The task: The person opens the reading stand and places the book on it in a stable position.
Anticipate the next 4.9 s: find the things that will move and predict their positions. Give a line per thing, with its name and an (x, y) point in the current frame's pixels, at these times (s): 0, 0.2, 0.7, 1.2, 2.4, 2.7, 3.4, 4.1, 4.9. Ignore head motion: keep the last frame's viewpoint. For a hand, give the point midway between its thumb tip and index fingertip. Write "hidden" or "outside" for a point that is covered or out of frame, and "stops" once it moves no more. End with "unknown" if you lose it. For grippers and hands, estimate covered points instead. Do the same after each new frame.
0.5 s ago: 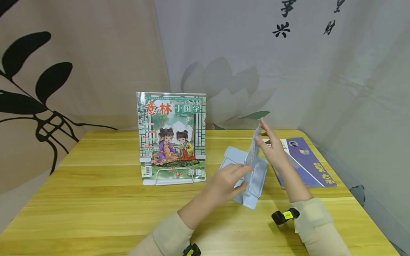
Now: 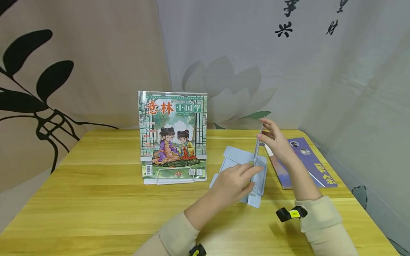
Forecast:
left hand: (254, 174) (255, 175) (236, 166) (231, 177) (229, 179) (229, 179) (230, 179) (230, 179) (250, 172)
right hand: (254, 126) (256, 126) (257, 126) (257, 126) (258, 126) (257, 126) (238, 132) (236, 132) (232, 125)

